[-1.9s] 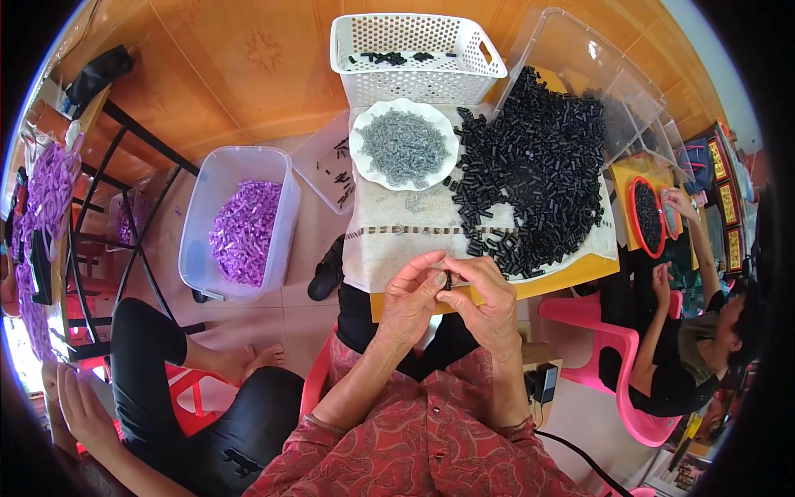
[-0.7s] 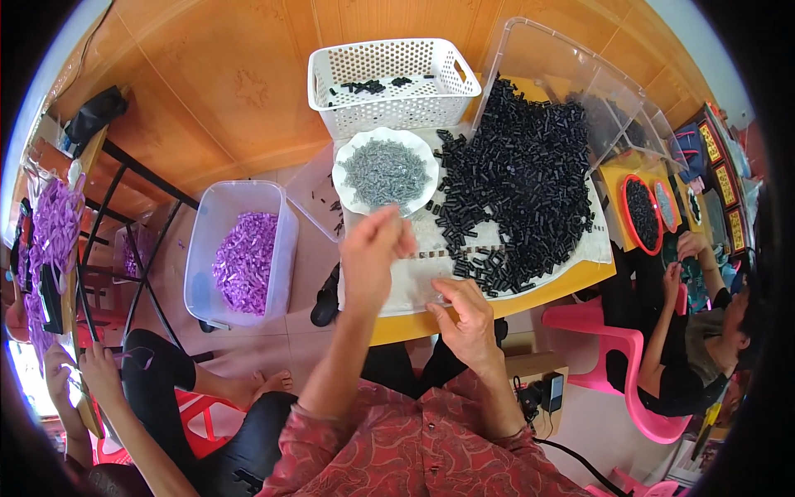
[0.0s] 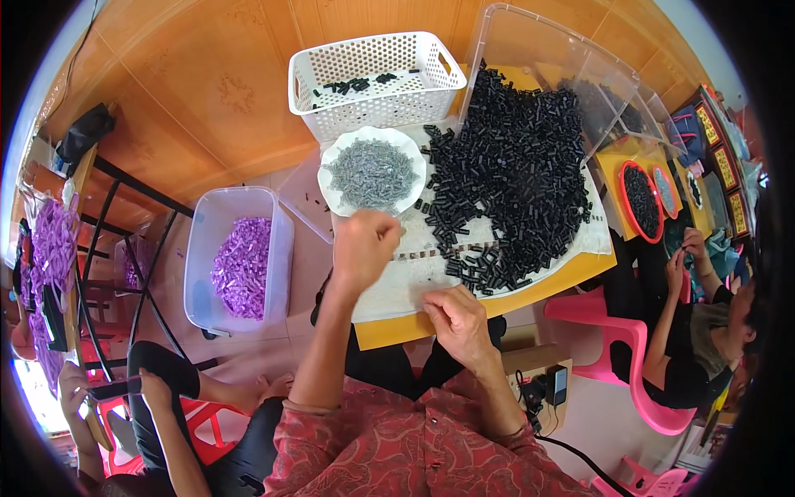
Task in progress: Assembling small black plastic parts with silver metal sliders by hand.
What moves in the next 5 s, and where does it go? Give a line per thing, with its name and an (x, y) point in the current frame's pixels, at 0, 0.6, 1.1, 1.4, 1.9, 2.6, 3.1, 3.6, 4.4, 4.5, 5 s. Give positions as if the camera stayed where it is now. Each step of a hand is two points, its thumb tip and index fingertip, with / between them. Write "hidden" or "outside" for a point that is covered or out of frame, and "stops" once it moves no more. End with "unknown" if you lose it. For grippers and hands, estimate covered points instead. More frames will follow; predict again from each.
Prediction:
small black plastic part: hidden hidden hidden hidden (458, 241) (436, 287) (433, 291) (434, 293) (431, 296) stops
small silver-grey slider: hidden hidden hidden hidden (421, 286) (427, 295) (423, 298) (425, 300) (425, 303) hidden hidden
left hand: (397, 231)/(394, 225) (396, 240)/(394, 237) (411, 276)/(412, 268) (414, 280)/(415, 272) (418, 286)/(420, 278) (420, 290)/(425, 280) (420, 295)/(427, 287) (419, 295)/(424, 284) (418, 299)/(423, 290) (419, 300)/(424, 291) (423, 306)/(427, 295)
right hand: (431, 307)/(430, 300) (473, 273)/(473, 265) (475, 243)/(476, 234) (470, 241)/(472, 232) (465, 249)/(469, 242) (440, 294)/(441, 285) (439, 297)/(442, 288) (439, 304)/(441, 292) stops

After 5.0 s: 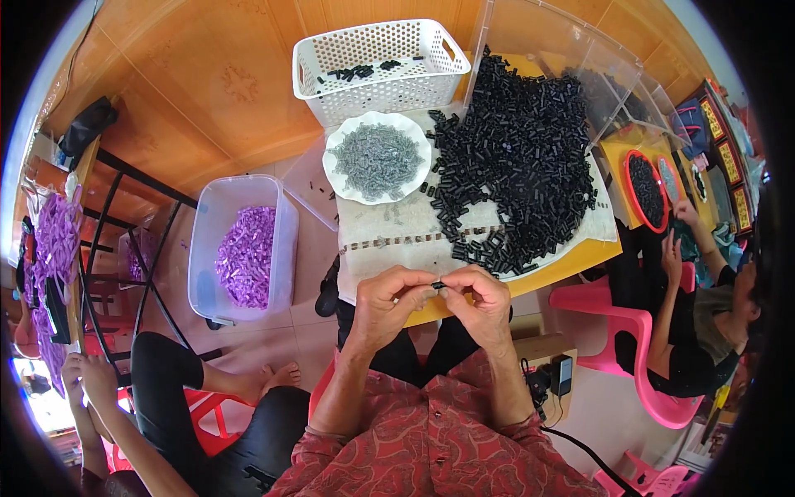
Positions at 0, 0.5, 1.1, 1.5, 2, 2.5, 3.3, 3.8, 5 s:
small black plastic part: (437, 286) (435, 282) (433, 278) (432, 275) (430, 274) (428, 272) (425, 270) (425, 271) (429, 279)
small black plastic part: hidden hidden hidden hidden (483, 204) (458, 251) (445, 269) (436, 280) (434, 285)
left hand: (428, 290)/(432, 279) (435, 288)/(439, 279) (434, 286)/(439, 269) (429, 284)/(434, 264) (427, 279)/(432, 261) (420, 277)/(427, 260) (416, 276)/(423, 257) (416, 276)/(421, 257) (421, 281)/(427, 262)
right hand: (447, 290)/(447, 280) (443, 295)/(442, 288) (455, 276)/(452, 268) (487, 211)/(487, 202) (489, 209)/(488, 199) (459, 257)/(454, 244) (451, 279)/(450, 266) (443, 286)/(443, 277) (438, 290)/(443, 284)

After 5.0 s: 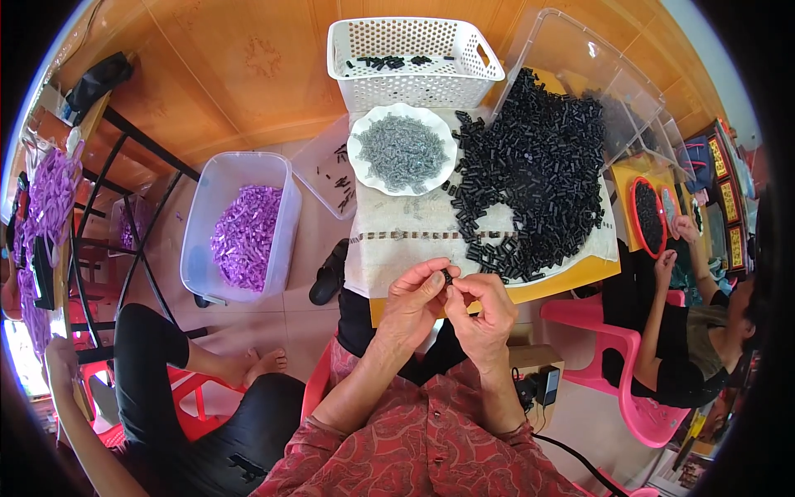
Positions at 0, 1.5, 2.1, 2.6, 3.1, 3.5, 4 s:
left hand: (436, 277)/(443, 259) (439, 282)/(445, 255) (452, 302)/(450, 261) (452, 305)/(453, 257) (436, 281)/(445, 255) stops

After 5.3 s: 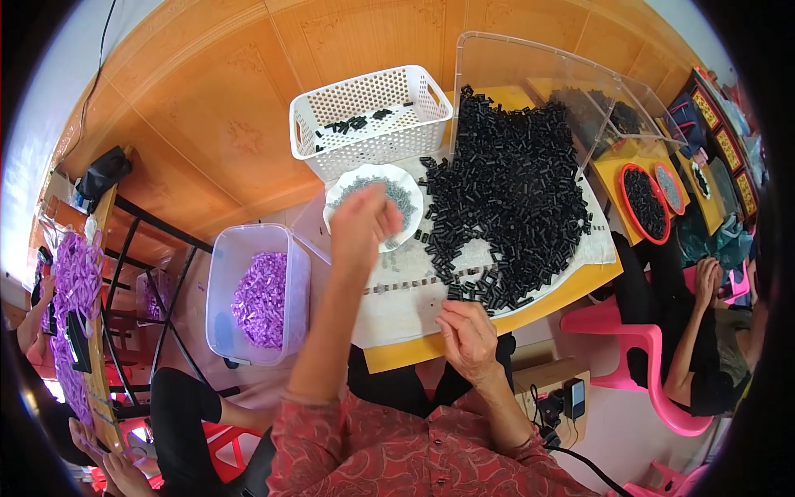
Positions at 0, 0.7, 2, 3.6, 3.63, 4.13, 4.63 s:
small black plastic part: hidden hidden (440, 310) (421, 314) stops
left hand: (380, 191)/(390, 194) (388, 234)/(394, 227) (393, 293)/(394, 286) (397, 303)/(403, 297) (397, 304)/(403, 298) (410, 322)/(415, 318) (412, 332)/(417, 332)
right hand: (444, 320)/(448, 314) (483, 285)/(487, 274) (446, 313)/(444, 302) (429, 313)/(431, 304) (428, 313)/(430, 304) (420, 330)/(420, 329) (425, 336)/(427, 335)

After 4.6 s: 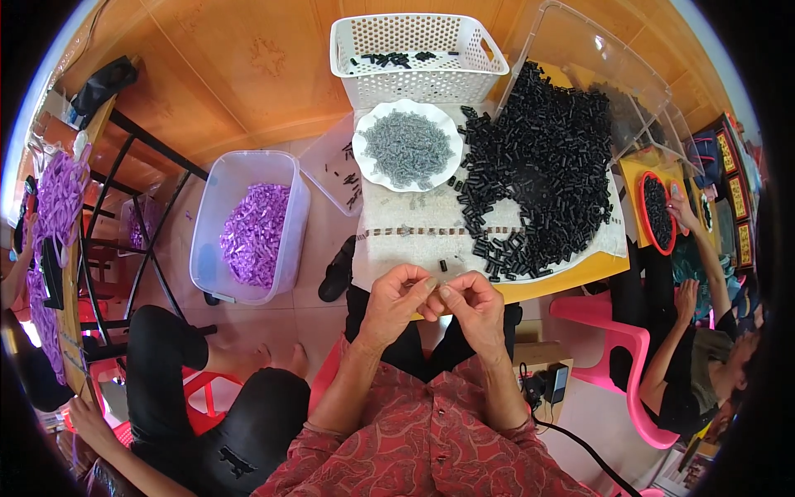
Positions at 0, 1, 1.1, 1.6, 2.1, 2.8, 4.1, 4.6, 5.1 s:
small black plastic part: (443, 265) (455, 272) (453, 271) (457, 287) (443, 272) stops
left hand: (433, 283)/(436, 284) (444, 277)/(446, 271) (450, 279)/(455, 271) (453, 291)/(460, 275) (430, 269)/(440, 260) (437, 277)/(446, 268) stops
right hand: (445, 291)/(446, 289) (464, 285)/(467, 284) (466, 283)/(468, 281) (469, 285)/(470, 281) (458, 289)/(459, 286) (457, 290)/(459, 291) (518, 225)/(519, 220) (535, 221)/(529, 211) (522, 207)/(520, 198)

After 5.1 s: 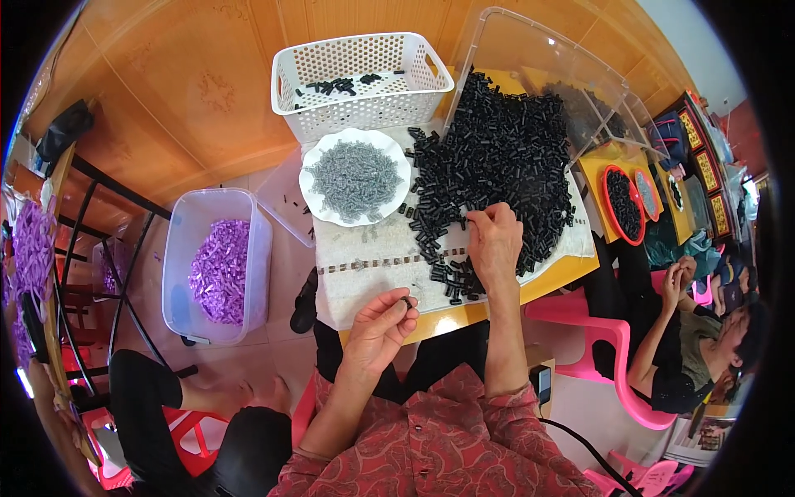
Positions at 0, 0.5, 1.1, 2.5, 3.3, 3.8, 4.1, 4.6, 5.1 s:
right hand: (478, 224)/(475, 215) (476, 231)/(473, 225) (473, 235)/(472, 226) (419, 318)/(424, 308) (427, 314)/(432, 307) (424, 319)/(429, 313) (425, 320)/(432, 313) (424, 323)/(429, 318) (418, 324)/(427, 317)

